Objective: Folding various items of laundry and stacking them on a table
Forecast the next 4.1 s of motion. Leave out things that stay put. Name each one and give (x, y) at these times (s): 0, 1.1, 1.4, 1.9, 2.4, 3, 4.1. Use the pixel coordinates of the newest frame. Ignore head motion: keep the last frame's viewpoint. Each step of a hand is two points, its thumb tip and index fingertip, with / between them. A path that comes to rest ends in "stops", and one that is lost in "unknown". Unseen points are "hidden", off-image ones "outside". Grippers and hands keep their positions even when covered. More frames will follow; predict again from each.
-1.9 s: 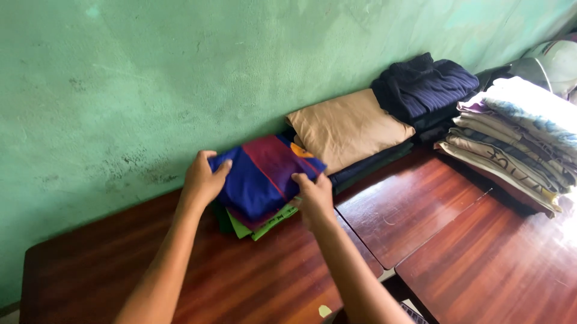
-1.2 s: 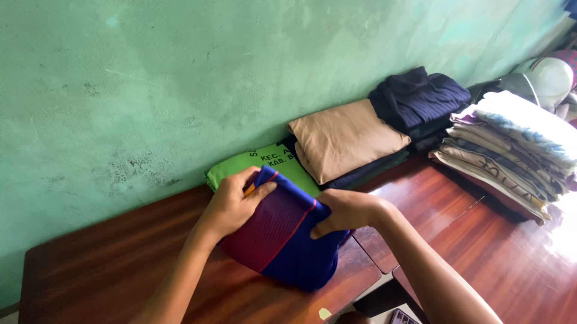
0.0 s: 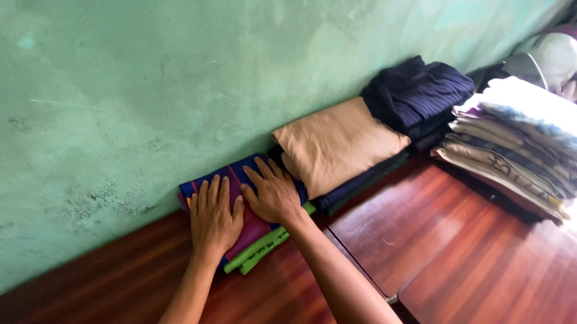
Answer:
blue and maroon folded jersey: (242, 198) (325, 241) (325, 241) (325, 241) (325, 241) hidden hidden
left hand: (241, 200)/(226, 179) outside outside outside outside outside outside
right hand: (245, 189)/(247, 168) outside outside outside outside outside outside

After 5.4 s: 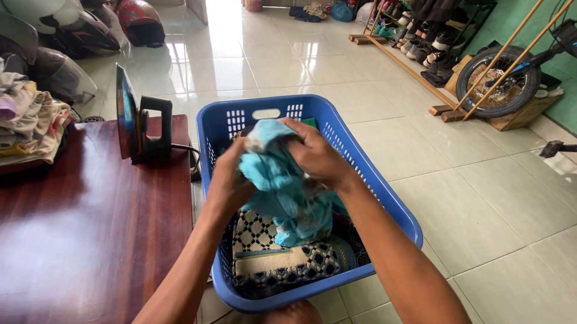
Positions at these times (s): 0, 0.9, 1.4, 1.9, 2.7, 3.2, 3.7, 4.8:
turquoise floral garment: (284, 184) (198, 152) (77, 180) (136, 211) (143, 215) (127, 220) stops
plain red shorts: hidden hidden hidden (322, 202) (269, 179) (283, 114) (217, 165) (352, 153)
red cloth with gold pattern: (324, 187) (324, 187) (324, 187) (345, 103) (324, 210) (324, 210) (335, 211) (256, 160)
left hand: (254, 173)/(259, 148) (100, 135)/(99, 133) outside (103, 198)/(88, 179) (140, 215)/(124, 195) (219, 205)/(156, 138) (199, 145)/(185, 129) (247, 149)/(230, 133)
right hand: (287, 144)/(268, 130) (374, 124)/(369, 104) (271, 155)/(282, 123) (394, 98)/(400, 80) (279, 172)/(279, 166) (316, 93)/(319, 99) (343, 221)/(342, 180) (368, 128)/(378, 130)

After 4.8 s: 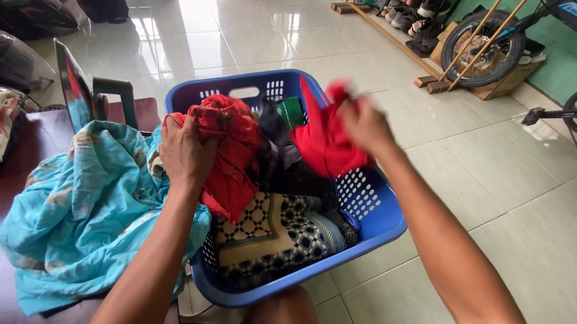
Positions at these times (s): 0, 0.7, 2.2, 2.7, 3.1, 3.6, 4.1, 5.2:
turquoise floral garment: (95, 216) (95, 216) (41, 255) (169, 190) (181, 218) stops
plain red shorts: (329, 135) (335, 123) (314, 166) (344, 192) (335, 200) outside outside outside
red cloth with gold pattern: (225, 148) (222, 142) (266, 204) stops
left hand: (217, 137)/(197, 121) (236, 126)/(232, 118) (92, 260)/(66, 216) (251, 157)/(232, 119) (251, 142)/(252, 132) unknown
right hand: (346, 107)/(356, 109) (368, 79)/(369, 72) (347, 95)/(336, 109) (410, 101)/(383, 109) (436, 101)/(403, 96) (62, 162)/(42, 154) outside outside

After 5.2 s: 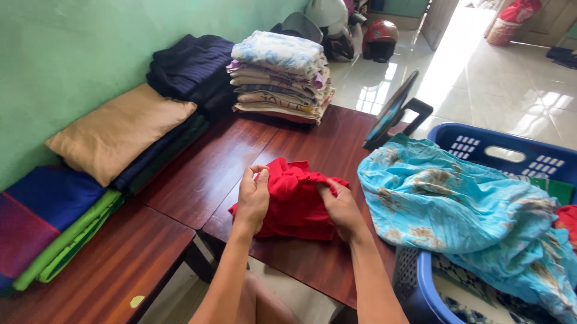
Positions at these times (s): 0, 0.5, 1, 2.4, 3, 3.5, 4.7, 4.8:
plain red shorts: (293, 200) (299, 198) (294, 207) (291, 213) (291, 221) (321, 189) (309, 225) (315, 209)
left hand: (262, 170)/(265, 171) (287, 179)/(285, 178) (268, 160)/(274, 181) (265, 165)/(250, 151) (283, 166)/(274, 190) (233, 175)/(237, 169) (289, 182)/(293, 160) (282, 174)/(278, 153)
right hand: (319, 184)/(309, 180) (331, 173)/(325, 171) (311, 196)/(310, 189) (354, 174)/(338, 171) (303, 194)/(309, 183) (507, 146)/(482, 142) (331, 179)/(316, 173) (343, 171)/(331, 171)

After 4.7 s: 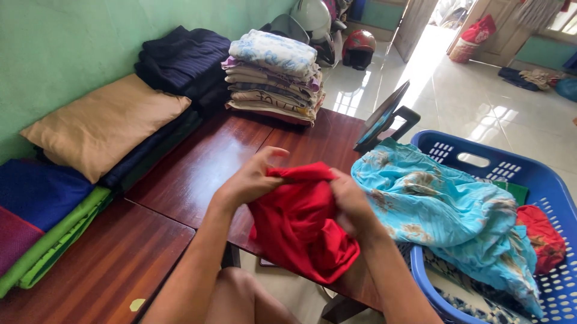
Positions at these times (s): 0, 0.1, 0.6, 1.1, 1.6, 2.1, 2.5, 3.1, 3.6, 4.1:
plain red shorts: (302, 221) (307, 205) (317, 203) (302, 204) (290, 212) (303, 210) (271, 208) (285, 218) (284, 144) (316, 161)
left hand: (283, 178)/(286, 157) (275, 171)/(271, 150) (278, 168)/(281, 169) (254, 158)/(258, 169) (263, 164)/(257, 160) (266, 160)/(275, 167) (149, 146)/(154, 149) (317, 178)/(318, 145) (266, 78)/(275, 61) (267, 163)/(285, 159)
right hand: (324, 176)/(309, 170) (334, 168)/(323, 168) (373, 160)/(374, 156) (371, 160)/(374, 153) (316, 169)/(303, 170) (337, 165)/(345, 159) (336, 178)/(336, 170) (336, 164)/(328, 155) (350, 119)/(340, 120) (343, 211)/(348, 188)

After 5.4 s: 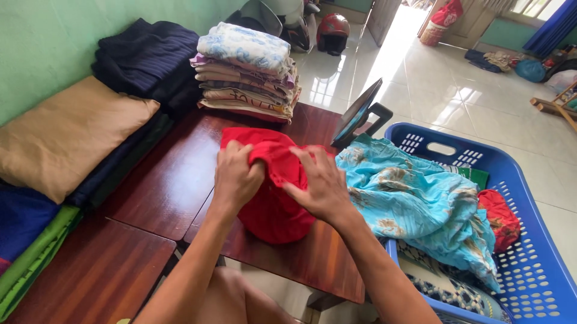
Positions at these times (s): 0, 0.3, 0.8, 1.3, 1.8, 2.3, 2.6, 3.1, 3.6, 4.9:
plain red shorts: (275, 189) (278, 183) (275, 131) (274, 178) (275, 174) (243, 137) (254, 141) (260, 148) (269, 163) (245, 185)
left hand: (254, 158)/(251, 145) (270, 133)/(263, 128) (200, 93)/(206, 84) (284, 132)/(290, 108) (212, 170)/(237, 164) (186, 45)/(196, 35) (213, 120)/(222, 101) (172, 123)/(163, 97) (196, 52)/(183, 48) (224, 194)/(198, 174)
right hand: (290, 189)/(296, 152) (266, 156)/(272, 115) (358, 95)/(353, 71) (311, 123)/(301, 96) (362, 167)/(330, 142) (346, 73)/(343, 46) (331, 142)/(320, 127) (356, 128)/(341, 103) (342, 79)/(344, 72) (277, 209)/(284, 185)

